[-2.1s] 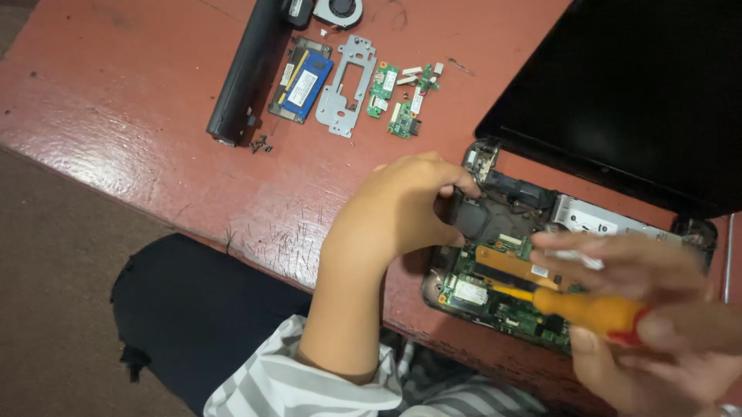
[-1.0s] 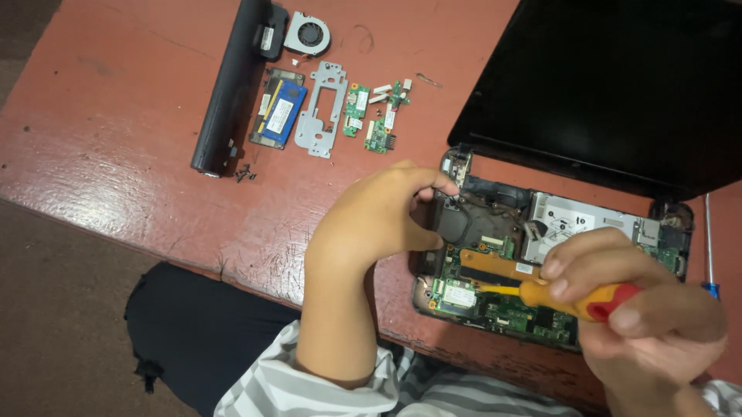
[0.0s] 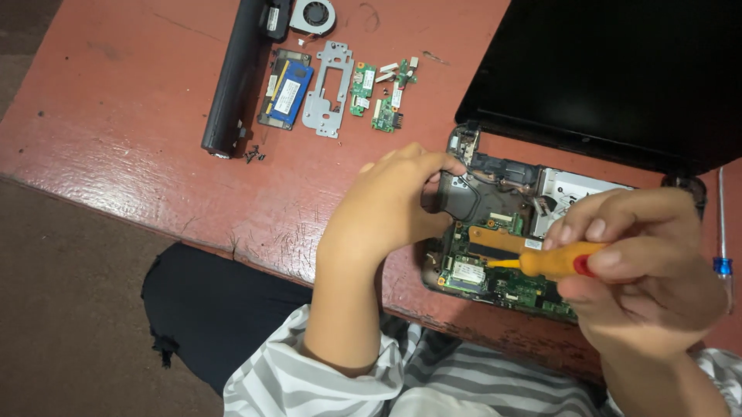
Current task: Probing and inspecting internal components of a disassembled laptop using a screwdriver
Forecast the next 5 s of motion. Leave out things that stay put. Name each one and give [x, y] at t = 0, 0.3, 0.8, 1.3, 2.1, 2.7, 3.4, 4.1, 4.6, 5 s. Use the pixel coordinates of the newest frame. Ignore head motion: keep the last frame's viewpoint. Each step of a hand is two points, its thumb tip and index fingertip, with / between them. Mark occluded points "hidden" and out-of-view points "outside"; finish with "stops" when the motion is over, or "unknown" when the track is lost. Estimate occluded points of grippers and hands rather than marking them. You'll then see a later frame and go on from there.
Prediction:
yellow screwdriver with red cap: [556, 261] [559, 256] [566, 268] [564, 259] [565, 269] [553, 273] [551, 278] [560, 270] [554, 270] [562, 278]
left hand: [435, 225]/[462, 179] [434, 223]/[464, 180] [436, 220]/[464, 176] [430, 223]/[458, 212] [443, 218]/[457, 221] [442, 215]/[449, 222] [448, 212]/[451, 224] [454, 226]/[455, 226] [445, 226]/[457, 224] [462, 271]/[474, 156]
right hand: [561, 277]/[595, 260] [582, 276]/[612, 242] [573, 295]/[614, 290] [606, 271]/[603, 239] [592, 294]/[599, 268] [567, 289]/[597, 260] [564, 296]/[597, 286] [602, 296]/[600, 277] [580, 292]/[594, 268] [576, 328]/[604, 300]

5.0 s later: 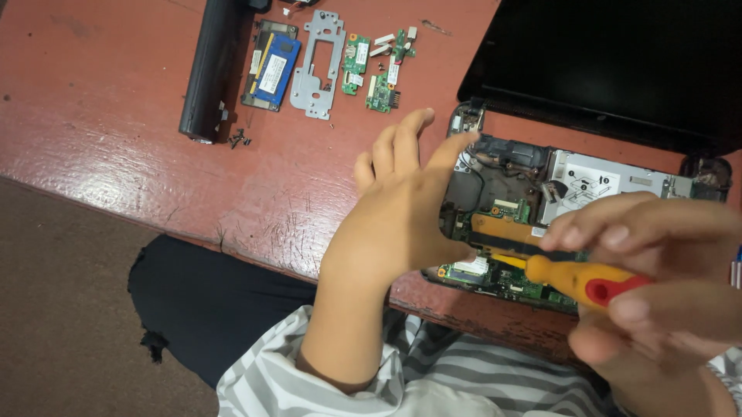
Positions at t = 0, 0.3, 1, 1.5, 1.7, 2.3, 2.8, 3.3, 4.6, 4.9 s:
yellow screwdriver with red cap: [573, 279] [568, 267] [572, 263] [577, 275] [565, 274] [575, 272] [579, 278] [578, 277] [580, 263] [628, 267]
left hand: [463, 263]/[476, 139] [464, 267]/[475, 139] [465, 262]/[479, 145] [463, 263]/[474, 147] [462, 263]/[473, 147] [468, 263]/[472, 147] [463, 263]/[477, 147] [465, 266]/[476, 149] [466, 265]/[476, 149] [464, 267]/[488, 175]
right hand: [588, 336]/[621, 306] [595, 296]/[619, 261] [602, 285]/[624, 255] [570, 298]/[629, 302] [576, 295]/[618, 284] [599, 299]/[641, 283] [583, 314]/[630, 307] [603, 305]/[630, 290] [600, 292]/[657, 262] [682, 299]/[664, 243]

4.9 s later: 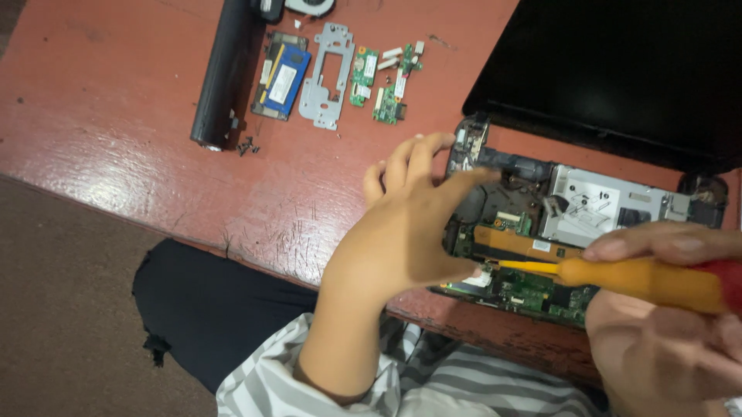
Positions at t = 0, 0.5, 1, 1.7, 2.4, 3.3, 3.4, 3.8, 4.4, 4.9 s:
yellow screwdriver with red cap: [632, 279] [658, 295] [651, 297] [636, 299] [684, 293] [627, 264] stops
small wireless card with white label: [475, 278] [475, 278] [475, 278] [475, 278] [474, 273] [478, 269] [478, 270] [468, 253] [336, 159] [328, 160]
tiny silver screw: [492, 264] [493, 265] [333, 140] [331, 142] [335, 140] [335, 140] [335, 140] [335, 140] hidden hidden
left hand: [468, 274]/[494, 185] [483, 269]/[486, 262] [332, 149]/[321, 147] [331, 151]/[326, 148] [485, 294]/[480, 269] [478, 284]/[473, 252] [480, 286]/[472, 253] [471, 275]/[466, 255] [338, 174]/[327, 145] [339, 175]/[325, 157]
right hand: [685, 312]/[667, 256] [737, 338]/[721, 270] [722, 337]/[688, 270] [693, 338]/[677, 291] [724, 401]/[716, 286] [680, 294]/[695, 273] [680, 295]/[700, 275] [679, 293]/[691, 275] [678, 289]/[714, 274] [679, 293]/[714, 279]

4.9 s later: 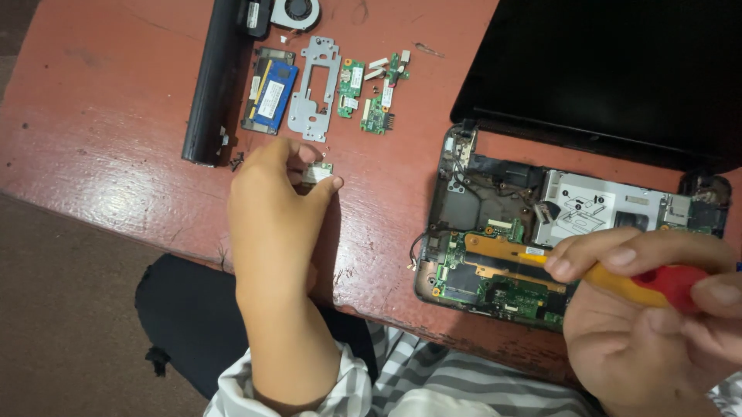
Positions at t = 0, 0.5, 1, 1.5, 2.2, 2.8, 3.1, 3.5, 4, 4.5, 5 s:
yellow screwdriver with red cap: [614, 280] [610, 280] [601, 280] [547, 264] [574, 241] [566, 231] [535, 223] [553, 228] [562, 233] [563, 224] [567, 239]
left hand: [330, 186]/[315, 170] [326, 181]/[315, 162] [336, 168]/[314, 153] [456, 239]/[453, 208] [456, 251]/[458, 233] [450, 246]/[459, 227] [450, 248]/[458, 233] [457, 251]/[460, 228] [458, 251]/[460, 227] [455, 246]/[458, 228] [474, 269]/[459, 229]
right hand: [665, 306]/[697, 294] [651, 302]/[695, 288] [654, 304]/[685, 291] [513, 267]/[522, 242] [539, 242]/[631, 205] [534, 227]/[642, 200] [528, 240]/[566, 201] [558, 235]/[608, 213] [629, 241]/[622, 219] [601, 231]/[629, 208] [678, 273]/[635, 236]

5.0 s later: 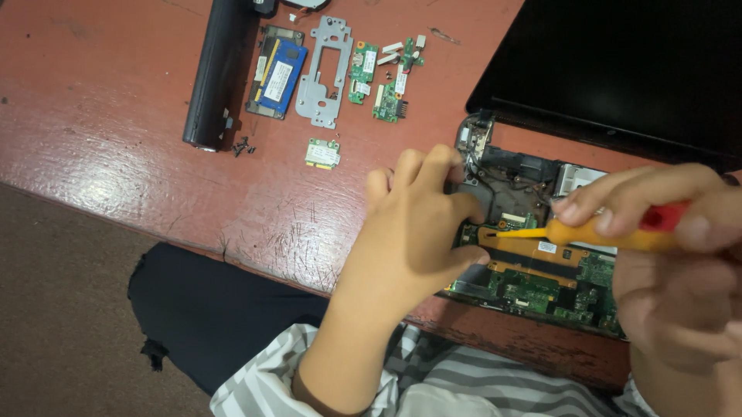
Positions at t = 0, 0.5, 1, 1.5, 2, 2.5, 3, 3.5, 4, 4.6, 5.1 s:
yellow screwdriver with red cap: [603, 233] [605, 241] [583, 233] [586, 232] [595, 240] [599, 237] [590, 226] [585, 231] [608, 228] [666, 224] outside
left hand: [487, 263]/[474, 222] [485, 261]/[473, 223] [481, 260]/[480, 224] [481, 259]/[482, 224] [482, 258]/[482, 223] [482, 259]/[481, 224] [484, 259]/[481, 227] [480, 255]/[485, 223] [483, 254]/[481, 224] [490, 257]/[487, 242] [489, 230]/[489, 254]
right hand: [729, 269]/[676, 231] [673, 277]/[684, 211] [668, 250]/[653, 234] [621, 245]/[619, 225] [606, 271]/[663, 253] [663, 254]/[674, 243] [645, 250]/[665, 206] [606, 241]/[622, 208] [677, 253]/[646, 212] outside/[713, 186] outside

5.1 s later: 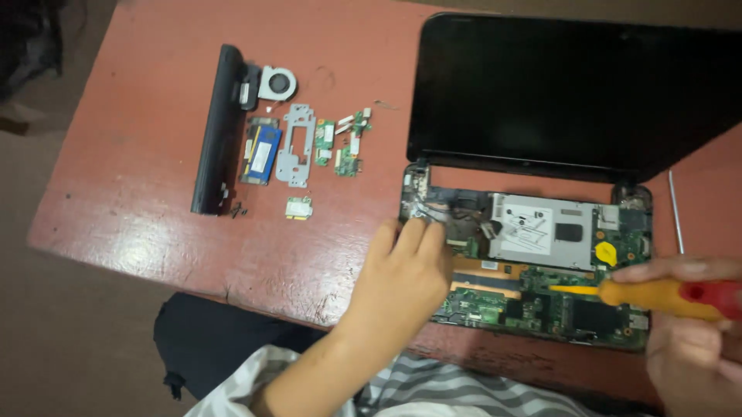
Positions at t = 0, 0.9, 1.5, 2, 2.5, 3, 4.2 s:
yellow screwdriver with red cap: [655, 294] [705, 303] [571, 213] [496, 239] [499, 239] [488, 248] [483, 255]
left hand: [430, 251]/[433, 271] [437, 250]/[432, 260] [432, 250]/[435, 238] [431, 276]/[425, 248] stops
right hand: [691, 320]/[682, 271] [741, 331]/[739, 291] [588, 228]/[617, 183] [505, 252]/[533, 216] [504, 255]/[541, 219] [480, 274]/[531, 230] [485, 271]/[513, 252]

